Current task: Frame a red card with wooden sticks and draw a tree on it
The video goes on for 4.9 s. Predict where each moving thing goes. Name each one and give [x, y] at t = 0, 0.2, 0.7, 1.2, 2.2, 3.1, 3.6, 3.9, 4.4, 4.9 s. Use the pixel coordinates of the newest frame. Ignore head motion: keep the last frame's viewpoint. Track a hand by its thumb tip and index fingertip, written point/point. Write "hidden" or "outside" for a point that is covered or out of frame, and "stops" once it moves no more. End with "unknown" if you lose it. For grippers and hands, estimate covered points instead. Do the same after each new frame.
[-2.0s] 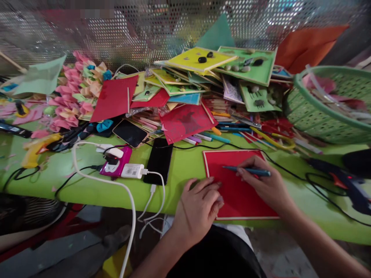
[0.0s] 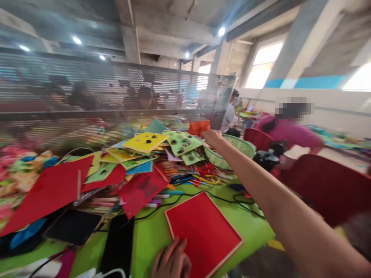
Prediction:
blue pen: hidden hidden hidden hidden [210, 177] hidden hidden hidden [202, 132] [226, 124]
green framed cards with pebbles: [185, 144] [185, 144] [185, 144] [185, 144] [185, 144] [184, 147] [185, 143] [188, 146] [195, 139] [212, 129]
right hand: [199, 139]/[201, 135] [249, 115]/[254, 108] outside [196, 144]/[197, 137] [211, 161]/[205, 171] [190, 165]/[184, 154] [192, 152]/[189, 148] [193, 154]/[191, 152] [200, 133]/[200, 132] [218, 125]/[222, 122]

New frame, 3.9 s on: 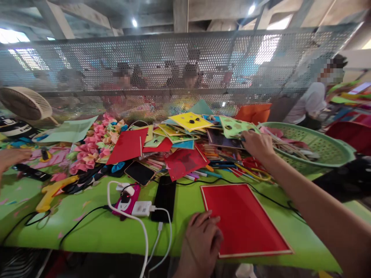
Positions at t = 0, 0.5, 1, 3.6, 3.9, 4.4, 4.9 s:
blue pen: hidden [266, 113] [314, 106] hidden [305, 167] [244, 192] [240, 188]
green framed cards with pebbles: [239, 129] [251, 122] [281, 111] [281, 137] [286, 140] stops
left hand: [215, 233]/[222, 232] [213, 232]/[220, 232] [212, 229]/[217, 229] [204, 220]/[216, 217] [214, 228]/[222, 223] [218, 234]/[224, 231] [215, 230]/[223, 222]
right hand: [243, 139]/[241, 137] [262, 115]/[261, 113] [297, 105]/[305, 102] [256, 139]/[260, 133] [284, 155]/[269, 158] [249, 181]/[237, 189] [241, 180]/[233, 188]

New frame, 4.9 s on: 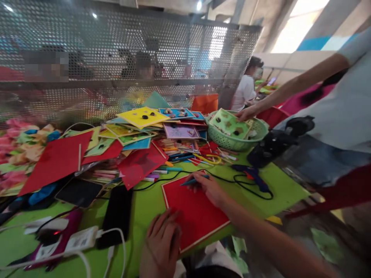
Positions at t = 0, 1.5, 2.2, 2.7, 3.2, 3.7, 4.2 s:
blue pen: [194, 181] [198, 189] [196, 191] stops
left hand: [175, 230]/[183, 218] [180, 234]/[183, 233] [182, 233]/[184, 233] [182, 234]/[185, 232] [183, 236]/[184, 230] [182, 234]/[184, 234] [181, 233]/[183, 233]
right hand: [193, 173]/[189, 182] [187, 191]/[191, 191] [185, 193]/[190, 193] [185, 195]/[190, 195] stops

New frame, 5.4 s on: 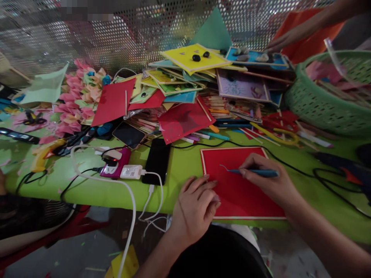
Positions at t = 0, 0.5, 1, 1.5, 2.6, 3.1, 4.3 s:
blue pen: [254, 172] [258, 175] [260, 180] [258, 184] [256, 164] [248, 163] [247, 163]
right hand: [240, 169]/[244, 174] [240, 171]/[246, 177] [242, 178]/[250, 184] [241, 184]/[250, 190] [245, 161]/[239, 159] [238, 161]/[236, 161] [232, 161]/[237, 164]

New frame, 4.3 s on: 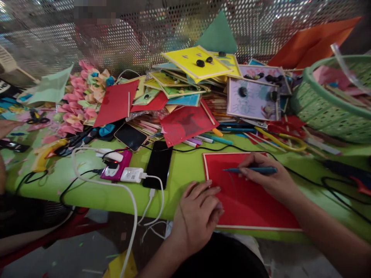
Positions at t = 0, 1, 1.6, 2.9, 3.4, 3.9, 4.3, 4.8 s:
blue pen: [252, 170] [251, 169] [252, 168] [258, 170] [261, 169] stops
right hand: [237, 167]/[241, 171] [235, 166]/[240, 170] [237, 165]/[242, 170] [245, 167]/[248, 172] [247, 167]/[250, 171] [249, 167]/[253, 172] stops

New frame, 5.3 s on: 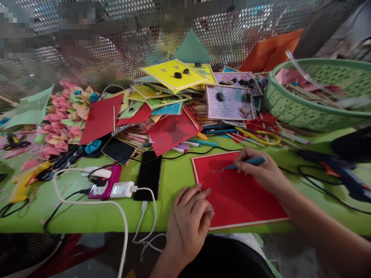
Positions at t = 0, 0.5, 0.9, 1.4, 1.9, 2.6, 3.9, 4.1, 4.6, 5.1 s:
right hand: [233, 163]/[239, 167] [235, 162]/[240, 167] [238, 162]/[240, 166] [241, 161]/[243, 165] [243, 163]/[245, 166] [241, 162]/[243, 166] [237, 164]/[240, 168] [238, 163]/[242, 166] [241, 162]/[244, 165] [242, 162]/[243, 165]

